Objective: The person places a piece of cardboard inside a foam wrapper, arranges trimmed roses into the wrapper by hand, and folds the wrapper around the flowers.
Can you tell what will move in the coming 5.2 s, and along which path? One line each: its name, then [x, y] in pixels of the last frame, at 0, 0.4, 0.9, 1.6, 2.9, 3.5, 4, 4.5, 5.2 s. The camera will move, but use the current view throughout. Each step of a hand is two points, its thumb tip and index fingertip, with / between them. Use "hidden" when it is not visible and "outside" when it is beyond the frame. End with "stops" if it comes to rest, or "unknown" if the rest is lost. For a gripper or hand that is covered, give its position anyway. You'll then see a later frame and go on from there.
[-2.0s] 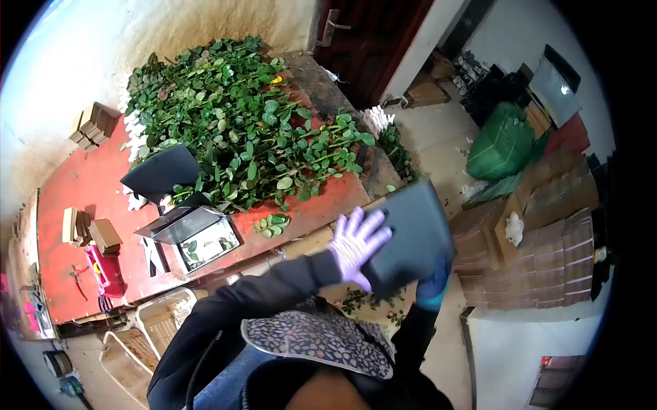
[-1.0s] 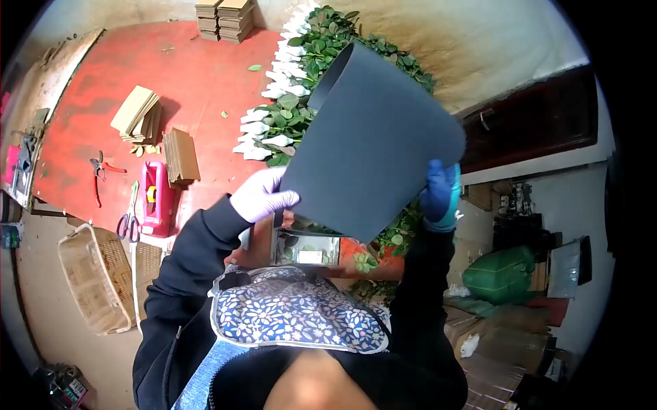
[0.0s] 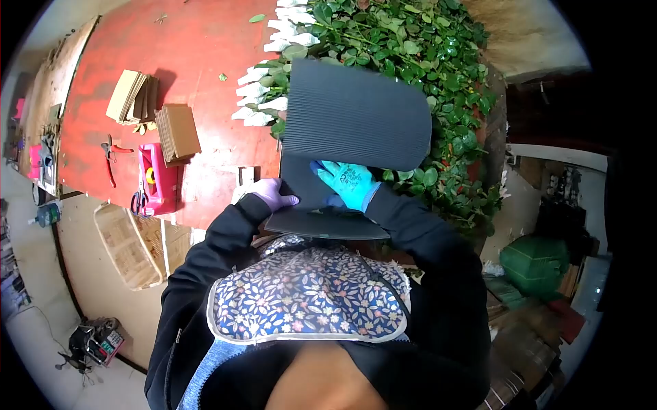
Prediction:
black corrugated wrapper sheet: [344, 154] [332, 146] [318, 163] [342, 192] [344, 168] [334, 170] [336, 173] [342, 175] [340, 187]
small brown cardboard piece: hidden hidden hidden hidden [305, 204] [301, 201] [294, 205] [294, 209] [305, 220]
left hand: [298, 202]/[285, 193] [288, 202]/[272, 190] [283, 163]/[280, 156] [293, 222]/[276, 218] [293, 203]/[293, 200] [291, 199]/[285, 195] [290, 204]/[282, 200] [277, 211]/[273, 206] [296, 219]/[301, 192]
right hand: [330, 198]/[317, 163] [317, 200]/[309, 161] [310, 206]/[302, 178] [325, 230]/[318, 198] [337, 214]/[326, 193] [319, 210]/[319, 197] [304, 229]/[293, 199] [306, 230]/[297, 199] [313, 232]/[308, 201]

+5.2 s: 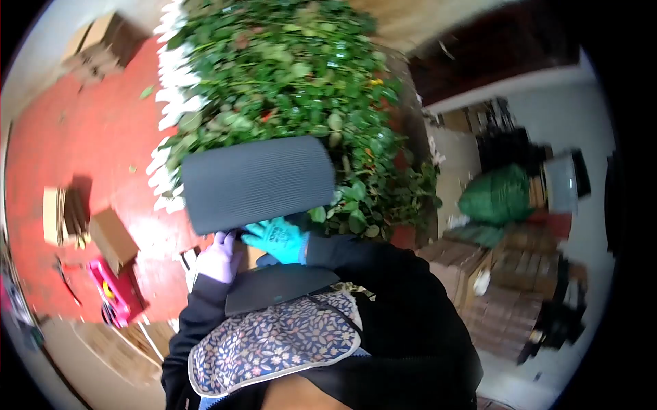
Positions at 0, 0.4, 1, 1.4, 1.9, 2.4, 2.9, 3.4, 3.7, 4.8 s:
black corrugated wrapper sheet: [267, 210] [247, 211] [260, 222] [257, 220] [256, 215] [252, 205] [245, 202] [243, 204] [241, 203] [253, 217]
left hand: [240, 256]/[234, 230] [235, 259]/[221, 233] stops
right hand: [261, 261]/[245, 235] [310, 282]/[281, 263] [257, 192]/[248, 196] [247, 189]/[240, 195] [282, 147]/[276, 146] [284, 176]/[280, 173] [283, 137]/[276, 132] [279, 165]/[273, 156] [273, 148]/[262, 134] [239, 197]/[234, 200]

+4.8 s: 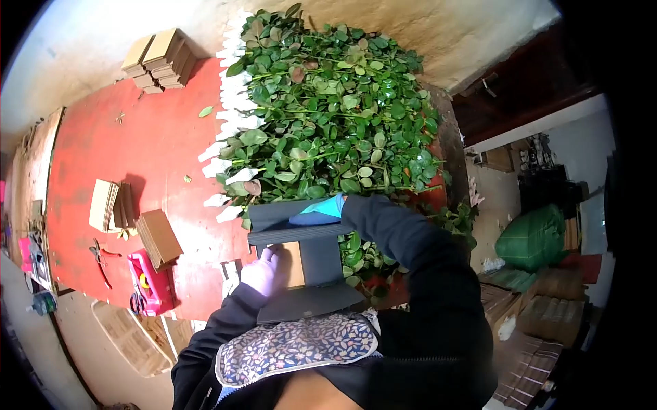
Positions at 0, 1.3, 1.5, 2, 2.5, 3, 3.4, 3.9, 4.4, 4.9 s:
bunch of white-sleeved roses: hidden [377, 86] [323, 85] [290, 119] [398, 65] [282, 186] [273, 119] [317, 83] [290, 124] [371, 88]
left hand: [287, 276]/[276, 253] [284, 277]/[275, 259] [284, 277]/[275, 258] [282, 277]/[273, 258] [282, 278]/[275, 256] [282, 277]/[272, 259] [283, 276]/[274, 258] [283, 277]/[273, 262] [274, 269]/[274, 261] [283, 277]/[276, 259]
right hand: [296, 222]/[290, 224] [353, 72]/[347, 71] [319, 72]/[312, 78] [298, 118]/[295, 113] [403, 53]/[393, 50] [289, 187]/[279, 175] [280, 124]/[274, 117] [317, 77]/[312, 78] [296, 129]/[296, 118] [378, 69]/[366, 63]

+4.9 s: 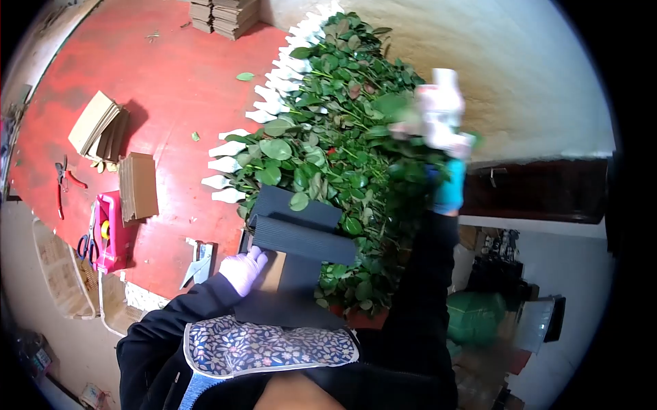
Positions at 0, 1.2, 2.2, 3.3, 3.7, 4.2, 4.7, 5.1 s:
small brown cardboard piece: [271, 271] [269, 269] [267, 263] [268, 262] [271, 261] [271, 253] stops
bunch of white-sleeved roses: [431, 149] [370, 253] [313, 289] [329, 284] [311, 288] [310, 285] [307, 288] [316, 290]
left hand: [261, 279]/[261, 259] [259, 260]/[257, 246] [248, 259]/[263, 254] [257, 267]/[265, 254] [256, 262]/[263, 253] [252, 283]/[257, 273] [261, 296]/[270, 277] [260, 294]/[269, 276]
right hand: [447, 138]/[438, 126] [377, 260]/[373, 251] [313, 295]/[311, 291] [328, 293]/[326, 284] [310, 297]/[307, 290] [306, 296]/[304, 291] [307, 286]/[302, 285] [336, 282]/[330, 272]

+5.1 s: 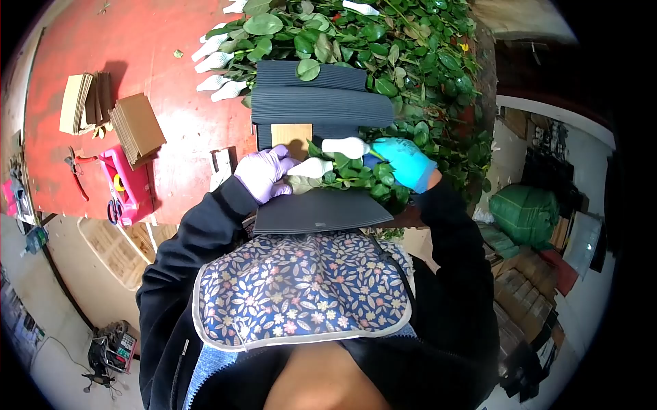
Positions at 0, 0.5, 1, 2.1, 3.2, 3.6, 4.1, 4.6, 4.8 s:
bunch of white-sleeved roses: [354, 172] [353, 173] [371, 175] [347, 162] [333, 156] [329, 157] [346, 164] stops
left hand: [288, 189]/[295, 165] [289, 188]/[297, 163] [288, 188]/[295, 166] [284, 185]/[299, 162] [278, 187]/[291, 166] [282, 187]/[293, 157] [286, 192]/[302, 158] [284, 199]/[296, 159] [283, 198]/[296, 147]
right hand: [377, 158]/[367, 147] [360, 168]/[354, 157] [396, 169]/[388, 154] [347, 154]/[333, 144] [335, 150]/[319, 126] [329, 139]/[312, 125] [326, 146]/[316, 129] outside outside

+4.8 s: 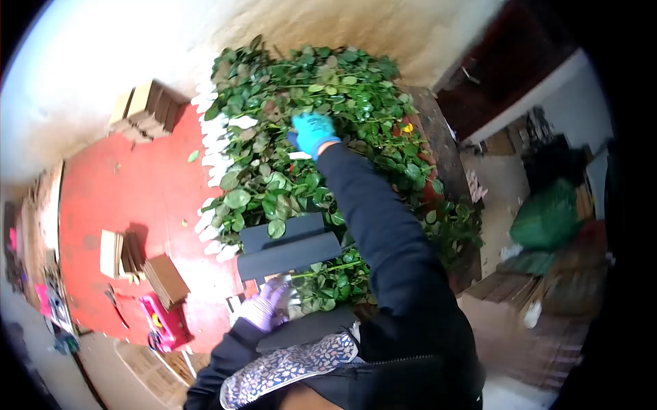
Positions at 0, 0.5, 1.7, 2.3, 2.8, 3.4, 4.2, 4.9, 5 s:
white-sleeved leafy rose: [287, 127] [408, 68] [285, 88] [285, 88] [285, 88] [285, 88] [285, 88] hidden hidden
white-sleeved leafy rose: [312, 156] [312, 156] [286, 86] [276, 115] stops
white-sleeved leafy rose: hidden hidden hidden [273, 153] [254, 266] [312, 273] [316, 272] stops
left hand: [285, 320]/[285, 283] [283, 317]/[281, 280] [283, 315]/[281, 279] [281, 316]/[279, 278] [288, 317]/[281, 280] [280, 319]/[274, 304] [284, 318]/[282, 286] [267, 278]/[271, 276] [265, 283]/[271, 283]
right hand: [292, 131]/[297, 126] [436, 78]/[416, 70] [307, 80]/[306, 69] [301, 147]/[300, 145] [318, 236]/[297, 224] [342, 267]/[343, 261] [301, 278]/[301, 271] stops

